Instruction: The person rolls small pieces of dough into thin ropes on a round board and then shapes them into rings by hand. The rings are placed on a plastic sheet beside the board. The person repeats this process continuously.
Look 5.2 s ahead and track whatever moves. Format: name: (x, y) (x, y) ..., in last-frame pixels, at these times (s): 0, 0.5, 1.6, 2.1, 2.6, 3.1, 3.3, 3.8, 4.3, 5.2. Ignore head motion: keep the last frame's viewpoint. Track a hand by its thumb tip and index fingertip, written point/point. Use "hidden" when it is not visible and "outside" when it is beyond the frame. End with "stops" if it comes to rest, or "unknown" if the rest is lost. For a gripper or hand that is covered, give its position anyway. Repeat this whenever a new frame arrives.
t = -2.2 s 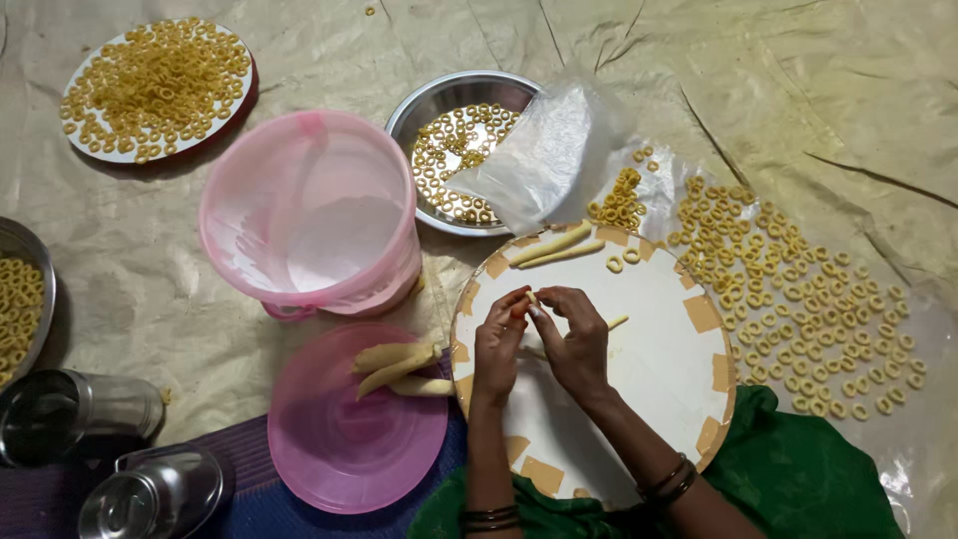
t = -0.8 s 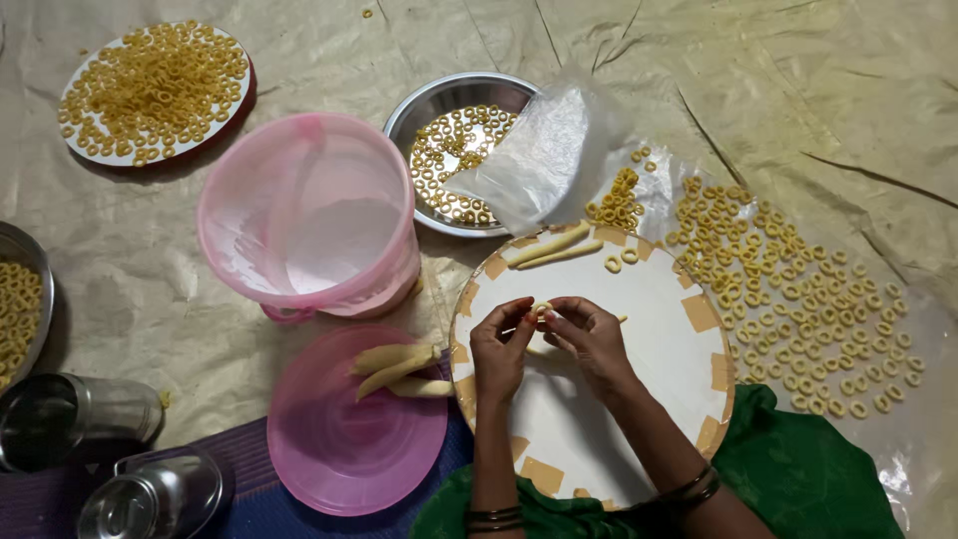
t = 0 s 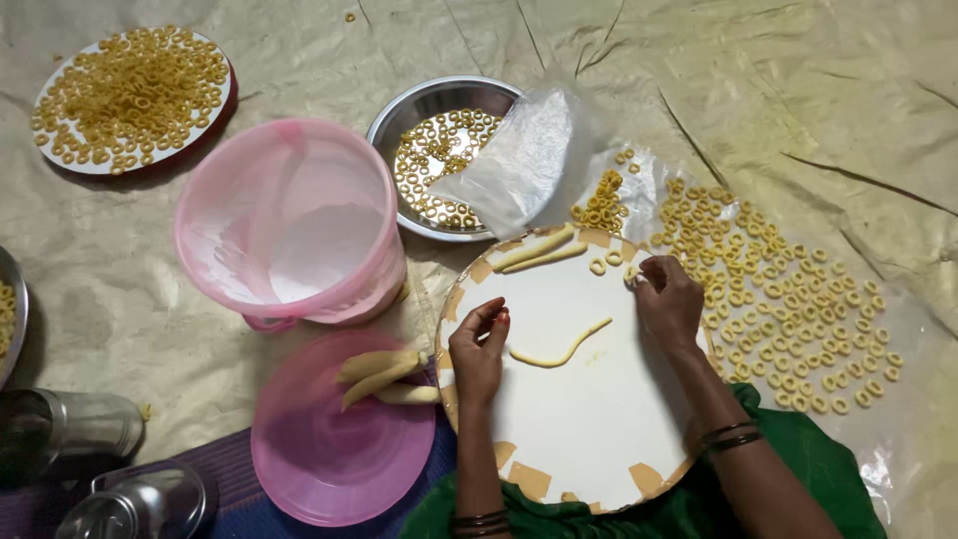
thin dough rope: (564, 359) (556, 366) (545, 359) (551, 369) (572, 333) (578, 319) (566, 333) (547, 334) (540, 322) (552, 346)
left hand: (505, 316)/(502, 302) (502, 316)/(500, 302) (535, 337)/(539, 328) (508, 324)/(509, 311) (506, 324)/(507, 310) (508, 325)/(508, 311) (509, 324)/(509, 310) (541, 338)/(540, 338) (525, 328)/(534, 331) (532, 329)/(529, 316)
right hand: (645, 280)/(648, 265) (566, 364)/(563, 342) (561, 316)/(554, 305) (569, 355)/(565, 341) (594, 327)/(584, 308) (608, 306)/(596, 288) (573, 340)/(564, 328) (559, 333)/(555, 325) (550, 325)/(541, 312) (545, 336)/(537, 339)

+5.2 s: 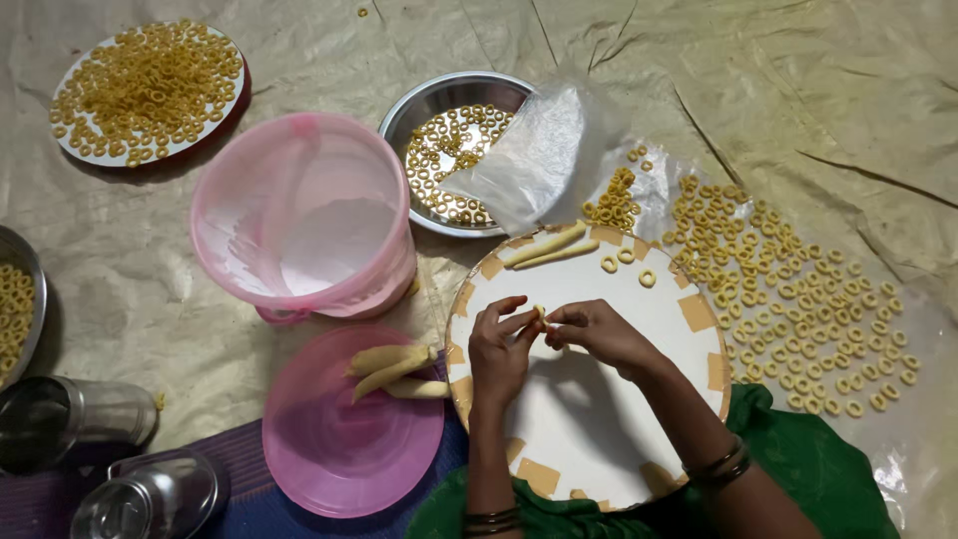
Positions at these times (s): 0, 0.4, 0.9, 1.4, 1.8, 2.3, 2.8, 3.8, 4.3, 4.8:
thin dough rope: (560, 341) (555, 331) (550, 330) (546, 328) (544, 329) (577, 377) stops
small dough ring: (539, 313) (541, 322) (511, 301) (499, 310) (505, 313) (529, 338) (612, 432) hidden hidden (699, 316)
left hand: (539, 325)/(537, 311) (541, 334)/(537, 323) (508, 308)/(514, 301) (491, 317)/(499, 314) (511, 324)/(508, 307) (530, 346)/(531, 336) (612, 454)/(604, 441) outside/(676, 461) (608, 423)/(592, 387) (564, 375)/(564, 355)
right hand: (552, 332)/(545, 334) (554, 335)/(549, 337) (558, 329)/(555, 311) (543, 338)/(549, 304) (542, 341)/(546, 310) (589, 349)/(577, 333) (647, 400)/(602, 398) outside/(936, 333) (731, 329)/(726, 316) (705, 303)/(699, 292)

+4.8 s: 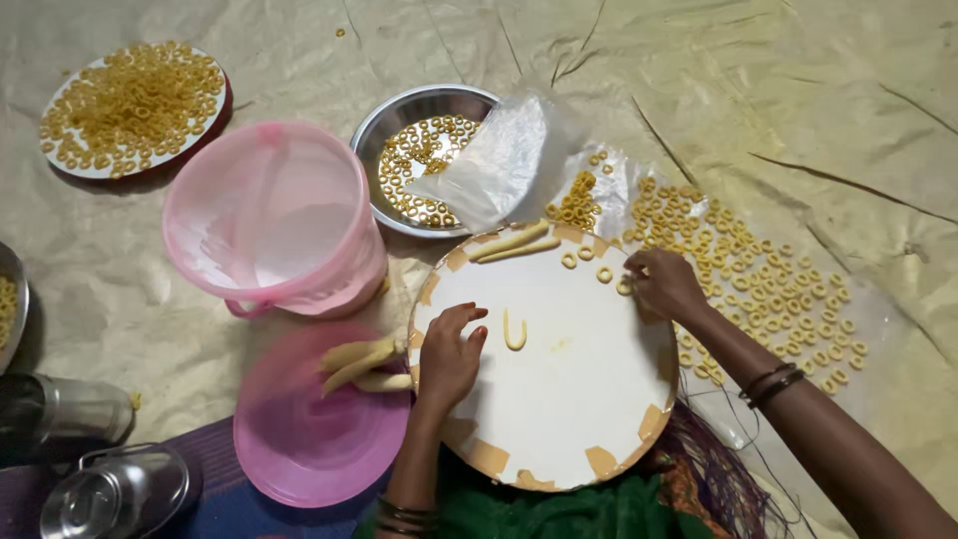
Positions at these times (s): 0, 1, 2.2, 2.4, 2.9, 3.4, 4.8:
thin dough rope: (515, 344) (525, 320) (525, 335) (525, 340) (532, 341) (528, 312) hidden
small dough ring: hidden hidden (510, 319) (513, 320) (521, 328) (506, 318) (488, 304)
left hand: (482, 330)/(484, 313) (508, 323)/(528, 329) (501, 325)/(512, 319) (508, 328)/(517, 321) (518, 338)/(520, 325) (507, 330)/(503, 319) (486, 307)/(491, 301)
right hand: (633, 275)/(628, 266) (543, 320)/(535, 318) (530, 340)/(524, 343) (526, 350)/(521, 346) (531, 349)/(531, 357) (528, 314)/(523, 316) (528, 300)/(519, 302)

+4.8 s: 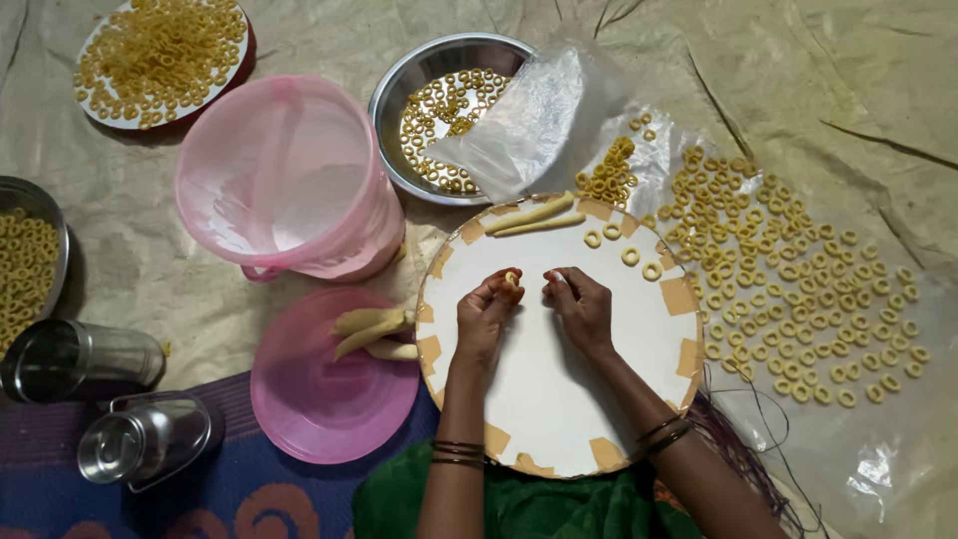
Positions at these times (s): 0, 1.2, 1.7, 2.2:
small dough ring: (512, 280) (514, 281) (515, 277) (561, 256)
left hand: (509, 283)/(516, 277) (524, 290)/(518, 274) (520, 288)/(518, 277) (561, 263)/(560, 260)
right hand: (554, 276)/(545, 278) (555, 275)/(545, 277) (562, 268)/(548, 273) (644, 264)/(626, 257)

